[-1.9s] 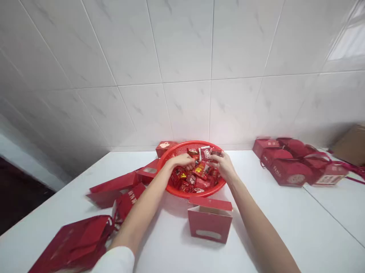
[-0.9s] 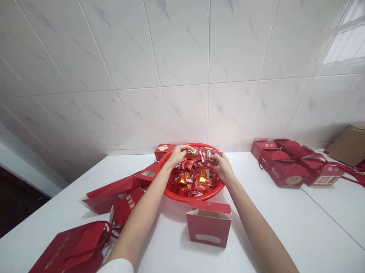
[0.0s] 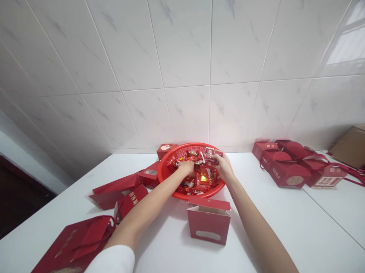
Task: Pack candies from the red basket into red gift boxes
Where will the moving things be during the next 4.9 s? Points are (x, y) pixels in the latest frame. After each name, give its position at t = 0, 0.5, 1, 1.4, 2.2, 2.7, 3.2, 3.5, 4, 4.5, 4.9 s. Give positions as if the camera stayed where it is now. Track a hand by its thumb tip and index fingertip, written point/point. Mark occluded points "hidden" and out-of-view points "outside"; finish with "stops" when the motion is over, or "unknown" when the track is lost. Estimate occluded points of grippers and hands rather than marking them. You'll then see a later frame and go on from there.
red paper gift bag with window: (209, 221) (209, 221) (209, 221) (209, 221) (209, 221) (209, 221) (216, 214) stops
handful of red wrapped candies: (212, 155) (212, 155) (211, 154) (211, 154) (209, 152) (231, 153) (224, 175) (222, 178) (227, 178) (231, 176) (218, 185)
left hand: (193, 178)/(194, 166) (185, 165)/(185, 161) unknown
right hand: (211, 155)/(214, 151) (210, 155)/(213, 150) (210, 155)/(213, 150) (210, 155)/(213, 151) (208, 154)/(211, 153) (233, 156)/(232, 147) (226, 184)/(222, 168) (221, 188)/(217, 173) (222, 188)/(219, 176) (218, 186)/(218, 176) (217, 191)/(214, 189)

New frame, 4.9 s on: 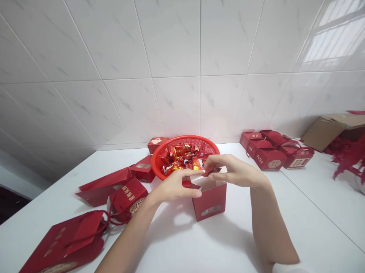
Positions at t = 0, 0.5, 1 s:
red paper gift bag with window: (209, 197) (206, 192) (193, 186)
handful of red wrapped candies: (210, 170) (209, 207) (195, 201)
left hand: (203, 195)/(206, 172) (196, 180)/(202, 166) (174, 160)/(178, 157)
right hand: (209, 176)/(207, 174) (218, 162)/(212, 154) (199, 161)/(191, 158)

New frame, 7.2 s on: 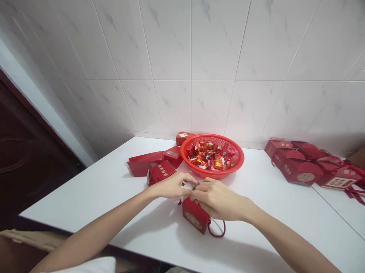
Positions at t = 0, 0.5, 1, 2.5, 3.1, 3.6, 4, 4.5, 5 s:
red gift box with cord handles: (197, 212) (200, 209) (206, 204) (209, 187) stops
handful of red wrapped candies: hidden hidden hidden (222, 141) (217, 142) (228, 141) (232, 141) (234, 144) (236, 144)
left hand: (195, 194)/(202, 191) (190, 224)/(199, 182) (193, 211)/(201, 177) (218, 139)/(215, 136) (212, 128)/(219, 139) (220, 155)/(220, 155) (211, 156)/(212, 155) (220, 172)/(227, 163) (224, 167)/(228, 161)
right hand: (203, 200)/(194, 207) (207, 210)/(214, 207) (218, 215)/(215, 201) (224, 140)/(224, 140) (220, 144)/(221, 141) (231, 139)/(231, 138) (234, 134)/(234, 140) (238, 132)/(235, 140) (238, 133)/(236, 140)

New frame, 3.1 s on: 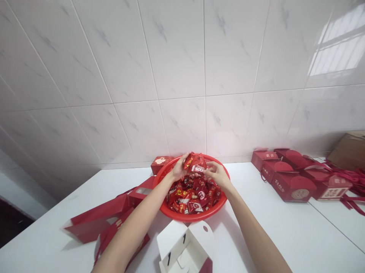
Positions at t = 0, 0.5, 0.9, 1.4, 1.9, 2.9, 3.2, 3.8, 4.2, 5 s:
handful of red wrapped candies: (198, 168) (211, 165) (215, 165) (217, 168) (220, 167) (218, 165) (212, 170) (216, 166) (216, 167) (211, 167)
left hand: (190, 152)/(200, 163) (204, 183)/(205, 182) (195, 185)/(197, 183) (208, 205)/(215, 190) (213, 196)/(216, 186) (203, 164)/(202, 163) (207, 169)/(205, 167) (206, 200)/(214, 194) (207, 186)/(209, 188) (188, 176)/(189, 168)
right hand: (202, 171)/(204, 165) (213, 163)/(213, 161) (215, 157)/(217, 163) (220, 153)/(217, 162) (219, 154)/(220, 162) (216, 159)/(218, 160) (207, 162)/(207, 164) (212, 161)/(215, 162) (211, 162)/(215, 162) (203, 178)/(203, 173)

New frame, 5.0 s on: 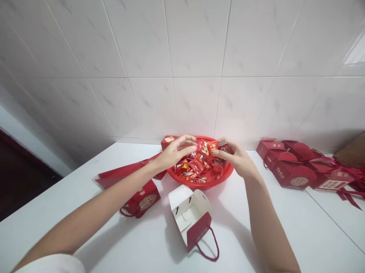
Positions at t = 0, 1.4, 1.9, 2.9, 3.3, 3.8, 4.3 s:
red gift box with cord handles: (191, 218) (192, 218) (191, 221) (192, 230) (186, 229) (175, 252) (167, 259)
handful of red wrapped candies: (219, 146) (191, 221) (191, 221) hidden hidden hidden hidden
left hand: (198, 149)/(199, 144) (176, 231)/(184, 195) (172, 223)/(187, 193) (186, 225)/(193, 213) (184, 222)/(187, 209) (164, 215)/(181, 185) (175, 229)/(185, 186)
right hand: (212, 151)/(212, 149) (192, 190)/(190, 186) (209, 216)/(205, 204) (209, 211)/(209, 214) (206, 222)/(214, 230) (191, 203)/(198, 201) (185, 199)/(190, 204)

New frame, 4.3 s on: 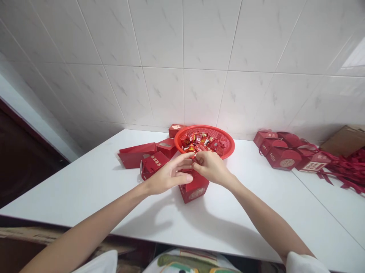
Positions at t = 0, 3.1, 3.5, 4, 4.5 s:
red gift box with cord handles: (193, 184) (329, 165) stops
red paper gift bag with window: (137, 155) (135, 129) (195, 200) (197, 181) (195, 183)
left hand: (194, 176)/(197, 154) (117, 114)/(116, 120) (204, 161)/(192, 170) (211, 160)/(199, 168) (201, 146)/(198, 152)
right hand: (196, 165)/(201, 166) (202, 190)/(201, 195) (234, 190)/(211, 168) (209, 188)/(205, 173) (222, 149)/(220, 149)

